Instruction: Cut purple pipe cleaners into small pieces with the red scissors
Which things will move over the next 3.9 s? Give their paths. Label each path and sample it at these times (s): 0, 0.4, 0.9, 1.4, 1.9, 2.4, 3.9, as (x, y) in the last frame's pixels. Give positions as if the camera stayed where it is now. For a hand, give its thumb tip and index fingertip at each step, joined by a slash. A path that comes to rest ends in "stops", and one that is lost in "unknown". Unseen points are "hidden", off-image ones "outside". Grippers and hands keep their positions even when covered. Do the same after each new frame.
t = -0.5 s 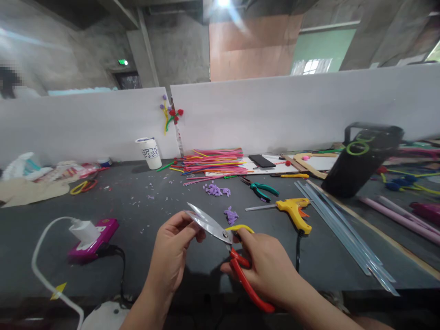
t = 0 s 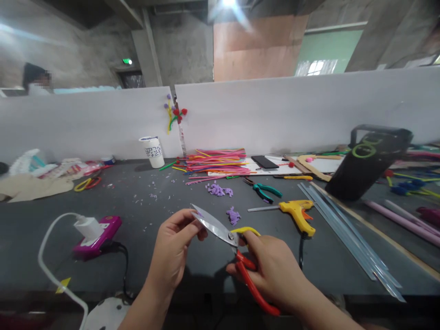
red-handled scissors: (234, 242) (234, 242) (234, 243) (234, 243) (240, 227) (243, 225) (234, 241)
small purple pipe cleaner piece: (197, 215) (199, 215) (197, 214) (195, 214) (221, 234) (237, 251) (200, 216)
left hand: (203, 220)/(201, 218) (203, 220)/(202, 220) (203, 221)/(202, 220) (202, 221)/(201, 220) (221, 233)/(221, 234) (235, 248)/(236, 250) (202, 221)/(200, 218)
right hand: (233, 263)/(241, 249) (233, 260)/(241, 250) (232, 259)/(242, 252) (230, 259)/(244, 256) (234, 243)/(239, 249) (235, 244)/(242, 246) (233, 263)/(240, 248)

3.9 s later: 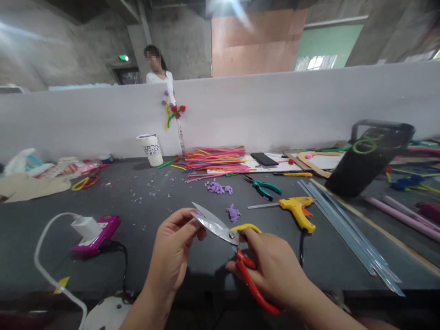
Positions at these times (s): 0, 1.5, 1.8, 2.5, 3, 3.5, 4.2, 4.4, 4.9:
red-handled scissors: (234, 239) (233, 239) (244, 230) (242, 224) (250, 216) (247, 218) (257, 200) stops
small purple pipe cleaner piece: (199, 214) (196, 213) (213, 222) (237, 251) (236, 236) (234, 238) (228, 213) hidden hidden
left hand: (201, 219)/(200, 216) (200, 219)/(198, 217) (216, 226)/(215, 228) (235, 252)/(236, 255) (222, 229)/(216, 250) (233, 239)/(233, 242) (224, 215)/(226, 220) (224, 213)/(227, 216) (224, 193)/(225, 195)
right hand: (233, 261)/(241, 246) (232, 254)/(247, 253) (237, 244)/(244, 252) (240, 246)/(241, 246) (239, 233)/(240, 234) (237, 234)/(240, 235) (246, 207)/(253, 215) stops

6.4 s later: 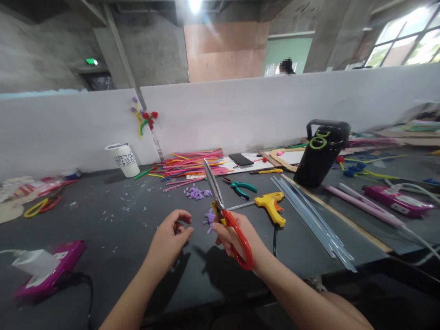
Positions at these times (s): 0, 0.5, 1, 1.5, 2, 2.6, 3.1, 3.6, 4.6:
red-handled scissors: (223, 209) (218, 217) (219, 224) (217, 227) (216, 246) (211, 243) (212, 243) (211, 244) (199, 223)
small purple pipe cleaner piece: (210, 230) (213, 231) (216, 239) (209, 238) (181, 226) (173, 223) (172, 221) (170, 220) (185, 240)
left hand: (194, 226)/(193, 227) (209, 233)/(214, 233) (209, 243)/(216, 243) (208, 243)/(210, 241) (182, 229)/(181, 227) (178, 227)/(177, 225) (176, 227)/(176, 223) (175, 227)/(174, 222) (184, 241)/(184, 243)
right hand: (213, 225)/(215, 229) (218, 230)/(217, 231) (222, 239)/(218, 239) (214, 240)/(219, 242) (210, 270)/(222, 253) (210, 262)/(220, 251) (209, 261)/(221, 252) (208, 261)/(221, 254) (191, 242)/(193, 245)

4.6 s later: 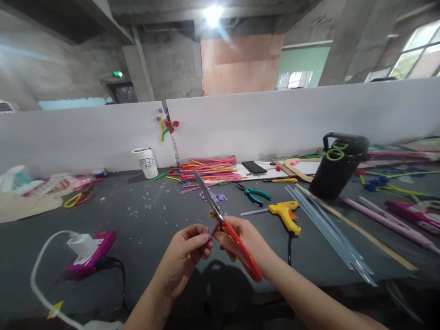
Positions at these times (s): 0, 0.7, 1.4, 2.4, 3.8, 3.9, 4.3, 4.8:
red-handled scissors: (222, 221) (230, 223) (228, 224) (225, 237) (223, 241) (223, 241) (232, 227) (233, 224)
small purple pipe cleaner piece: (210, 235) (221, 245) (223, 239) (199, 219) (190, 218) (190, 218) (214, 233) (226, 246)
left hand: (210, 235)/(209, 237) (222, 247)/(222, 252) (220, 245)/(222, 241) (199, 224)/(196, 222) (194, 222)/(194, 221) (194, 222)/(193, 220) (217, 236)/(216, 237) (226, 248)/(227, 248)
right hand: (216, 236)/(217, 239) (224, 241)/(226, 244) (228, 240)/(227, 238) (218, 253)/(229, 244) (220, 255)/(234, 254) (219, 254)/(234, 253) (222, 239)/(228, 243) (227, 241)/(231, 243)

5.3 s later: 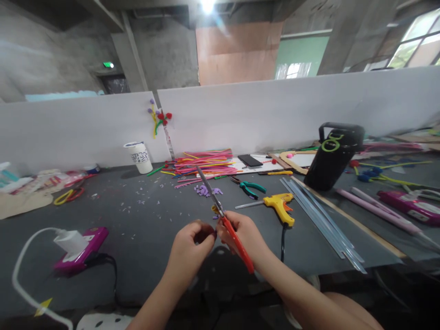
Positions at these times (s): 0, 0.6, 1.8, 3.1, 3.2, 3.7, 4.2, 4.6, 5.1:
red-handled scissors: (223, 216) (216, 234) (215, 234) (221, 222) (220, 222) (221, 218) (219, 228) (214, 232) (215, 232)
small purple pipe cleaner piece: (216, 233) (181, 214) (181, 213) (214, 234) (213, 234) (215, 237) (189, 215) (180, 215) (180, 213)
left hand: (214, 236)/(216, 238) (187, 219)/(187, 218) (184, 217)/(184, 217) (210, 236)/(211, 244) (208, 235)/(210, 239) (213, 239)/(217, 242) (190, 219)/(189, 219) (184, 218)/(185, 218) (183, 217)/(185, 219)
right hand: (218, 229)/(222, 232) (210, 252)/(223, 240) (211, 247)/(225, 242) (220, 237)/(223, 237) (219, 237)/(221, 237) (220, 235)/(220, 234) (208, 245)/(220, 236) (209, 249)/(222, 238) (210, 246)/(224, 239)

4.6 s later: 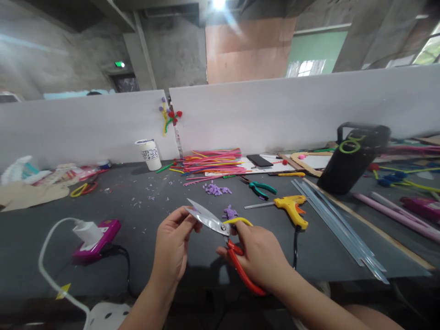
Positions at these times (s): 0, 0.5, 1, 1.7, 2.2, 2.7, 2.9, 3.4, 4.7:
red-handled scissors: (225, 230) (226, 231) (225, 231) (237, 218) (242, 208) (241, 208) (239, 209) (248, 197) (246, 198)
small purple pipe cleaner piece: (194, 212) (193, 210) (192, 208) (230, 243) (229, 227) (222, 223) (220, 222) (221, 220) hidden
left hand: (197, 214)/(198, 215) (197, 214)/(198, 215) (196, 213)/(196, 211) (229, 243)/(231, 245) (224, 227)/(222, 244) (223, 228)/(222, 232) (220, 226)/(220, 229) (218, 224)/(219, 228) (219, 192)/(217, 188)
right hand: (220, 247)/(233, 236) (222, 244)/(235, 238) (222, 244)/(237, 241) (228, 235)/(233, 237) (235, 227)/(235, 227) (230, 220)/(233, 227) (230, 223)/(230, 226) (240, 208)/(244, 214) (246, 207)/(255, 211)

